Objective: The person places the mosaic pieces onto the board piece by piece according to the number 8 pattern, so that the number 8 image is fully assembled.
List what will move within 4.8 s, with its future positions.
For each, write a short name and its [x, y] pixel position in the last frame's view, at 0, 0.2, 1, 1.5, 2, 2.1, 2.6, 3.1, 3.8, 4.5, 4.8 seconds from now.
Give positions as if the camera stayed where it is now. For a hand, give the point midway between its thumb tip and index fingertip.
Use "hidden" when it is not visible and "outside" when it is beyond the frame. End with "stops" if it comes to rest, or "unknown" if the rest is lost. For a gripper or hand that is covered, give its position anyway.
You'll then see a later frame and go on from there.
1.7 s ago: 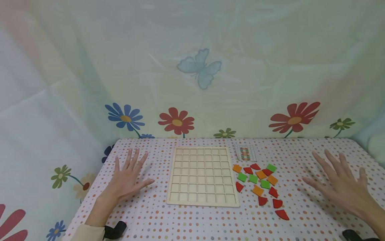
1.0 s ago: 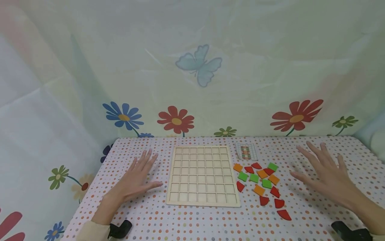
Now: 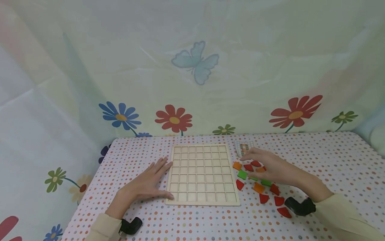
orange square tile: [237, 166] [237, 166] [237, 164] [237, 164] [237, 164] [237, 164] [237, 164] [231, 160] [203, 153] [199, 154] [199, 154]
right hand: [251, 170] [248, 172] [243, 166] [243, 166] [243, 166] [243, 166] [243, 166] [237, 160] [210, 152] [206, 153] [206, 153]

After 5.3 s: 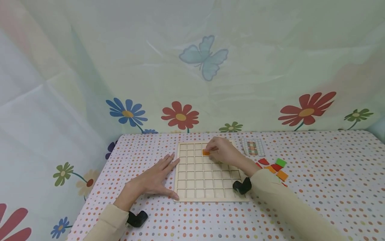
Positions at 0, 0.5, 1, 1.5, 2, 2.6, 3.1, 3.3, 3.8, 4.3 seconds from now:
red quarter-circle tile: [248, 183] [248, 183] [248, 182] [249, 183] [250, 183] [254, 183] [249, 175] [242, 170] [223, 157] [219, 150]
right hand: [216, 154] [245, 174] [253, 185] [253, 185] [255, 186] [259, 187] [254, 180] [247, 174] [228, 159] [224, 152]

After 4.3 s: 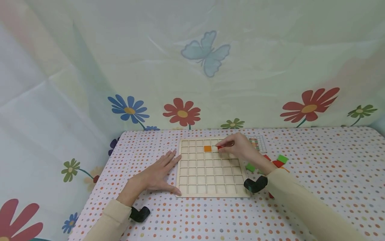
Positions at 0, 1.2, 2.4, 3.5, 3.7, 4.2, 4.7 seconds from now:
right hand: [226, 149] [222, 146] [242, 162] [279, 196] stops

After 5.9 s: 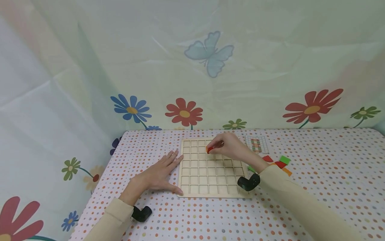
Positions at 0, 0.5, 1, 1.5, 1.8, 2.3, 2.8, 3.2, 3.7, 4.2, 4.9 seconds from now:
red quarter-circle tile: [210, 149] [203, 147] stops
right hand: [218, 151] [210, 148] [207, 149] [209, 148] [208, 148] [210, 148] [245, 171] [279, 183] [285, 178] [285, 179] [281, 176]

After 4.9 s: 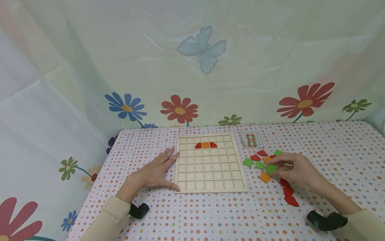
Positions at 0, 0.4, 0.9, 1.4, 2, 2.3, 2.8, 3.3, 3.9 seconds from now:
green square tile: [271, 169] [240, 157] [217, 149] [215, 151] stops
right hand: [276, 170] [245, 158] [223, 150] [221, 151] [220, 151] [219, 152] [232, 151] [254, 163] [254, 165]

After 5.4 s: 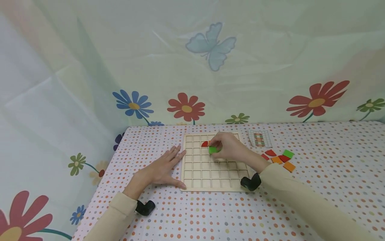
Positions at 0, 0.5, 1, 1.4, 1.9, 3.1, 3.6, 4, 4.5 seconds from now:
green square tile: [213, 150] [205, 150] stops
green square tile: hidden [270, 164] [270, 164] [270, 164] [270, 164] [268, 166] [268, 166] [251, 159] [229, 152]
right hand: [219, 152] [212, 152] [212, 152] [211, 151] [211, 151] [274, 167] [273, 168] [256, 160] [235, 154]

